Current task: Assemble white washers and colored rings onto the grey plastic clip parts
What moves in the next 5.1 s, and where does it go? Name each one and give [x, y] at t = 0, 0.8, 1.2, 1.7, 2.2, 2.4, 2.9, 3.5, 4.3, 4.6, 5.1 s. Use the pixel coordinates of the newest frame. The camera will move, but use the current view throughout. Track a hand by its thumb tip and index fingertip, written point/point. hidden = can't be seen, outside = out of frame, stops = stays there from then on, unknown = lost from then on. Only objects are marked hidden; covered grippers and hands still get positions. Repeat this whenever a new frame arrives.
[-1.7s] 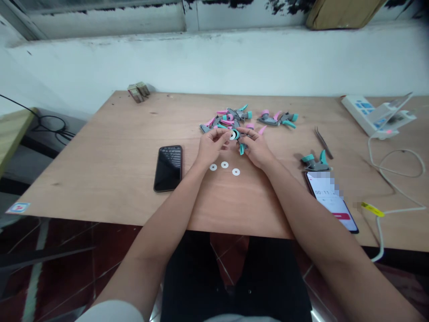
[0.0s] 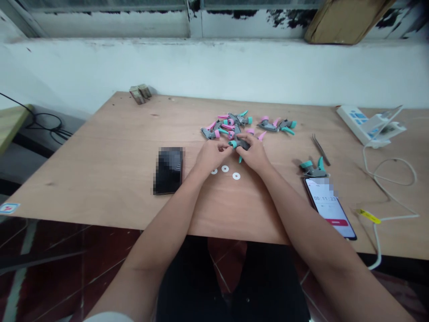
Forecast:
grey clip with teal ring and lever: [314, 169] [285, 165] [270, 155] [246, 140] [244, 145] [243, 146] [243, 143] [238, 143] [231, 141] stops
grey clip with pink ring and lever: [269, 124] [269, 124] [269, 124] [269, 124] [269, 124] [269, 124] [269, 124] [269, 124] [269, 124] [268, 128] [273, 135]
white washer: [236, 176] [238, 174] [240, 158] [239, 139] [238, 142] [237, 144] [237, 139] hidden hidden hidden hidden
left hand: [232, 148]/[231, 153] [238, 178]/[237, 173] [243, 160]/[237, 160] [239, 136]/[237, 135] [239, 142]/[235, 136] [240, 143]/[237, 138] [234, 142]/[237, 137] [235, 146]/[238, 139] [223, 149]/[228, 138] [227, 165]/[227, 160] [229, 164]/[225, 163]
right hand: [237, 149]/[235, 137] [263, 145]/[262, 141] unknown

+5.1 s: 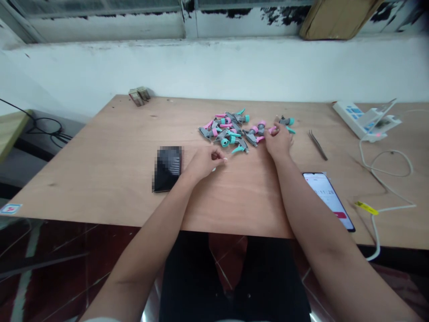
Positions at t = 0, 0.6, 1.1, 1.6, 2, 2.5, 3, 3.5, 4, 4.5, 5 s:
grey clip with pink ring and lever: [269, 131] [267, 130] [243, 148] [242, 161] [234, 151] [235, 151] [239, 155] [221, 135] [228, 140] stops
white washer: [225, 160] [227, 134] [225, 133] [220, 131] [236, 144] [236, 145] [242, 152] [223, 133] [228, 137] stops
left hand: [227, 161]/[224, 161] [227, 134]/[226, 131] [224, 131]/[222, 128] [220, 129]/[218, 127] [237, 141]/[236, 137] [237, 144]/[237, 140] [247, 152]/[248, 152] [229, 131]/[228, 128] [227, 139]/[229, 132] stops
right hand: [265, 131]/[271, 126] [272, 121]/[273, 124] [249, 120]/[244, 124] [229, 149]/[236, 157] [244, 126]/[238, 133] [252, 125]/[241, 130] [253, 125]/[242, 129] [240, 133]/[235, 119] [228, 139]/[225, 134] stops

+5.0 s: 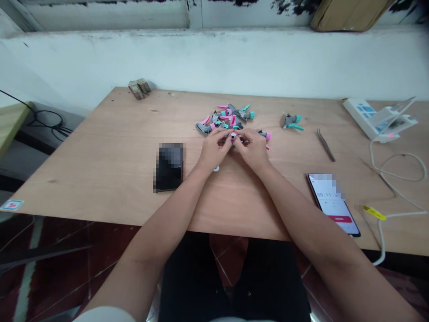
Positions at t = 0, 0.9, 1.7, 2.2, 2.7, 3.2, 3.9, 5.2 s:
grey clip with pink ring and lever: [233, 140] [216, 134] [216, 138] [214, 139] [217, 136] [217, 136] hidden hidden
grey clip with teal ring and lever: [291, 122] [291, 122] [291, 122] [291, 122] [291, 122] [293, 121] [282, 128] [246, 129]
white washer: [233, 136] [219, 133] hidden hidden hidden hidden hidden hidden
white washer: [217, 168] [217, 168] [215, 169] [215, 165] [230, 140] [228, 135] [226, 133] [237, 136]
left hand: [231, 136]/[236, 131] [219, 134]/[219, 129] [219, 137]/[218, 131] [210, 128]/[216, 124] [229, 130]/[230, 132] [228, 129]/[228, 127] [225, 128]/[227, 124] [238, 136]/[235, 134]
right hand: [235, 137]/[230, 134] [238, 141]/[243, 132] [219, 170]/[221, 168] [213, 171]/[215, 167] [228, 136]/[232, 140] [274, 126]/[279, 115] [279, 131]/[281, 126] [246, 123]/[249, 132]

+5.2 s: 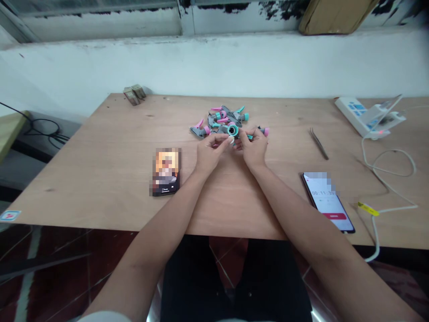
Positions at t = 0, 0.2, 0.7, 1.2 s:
left hand: [233, 138]/[230, 137] [231, 136]/[228, 136] [227, 132]/[221, 131] [229, 138]/[228, 129]

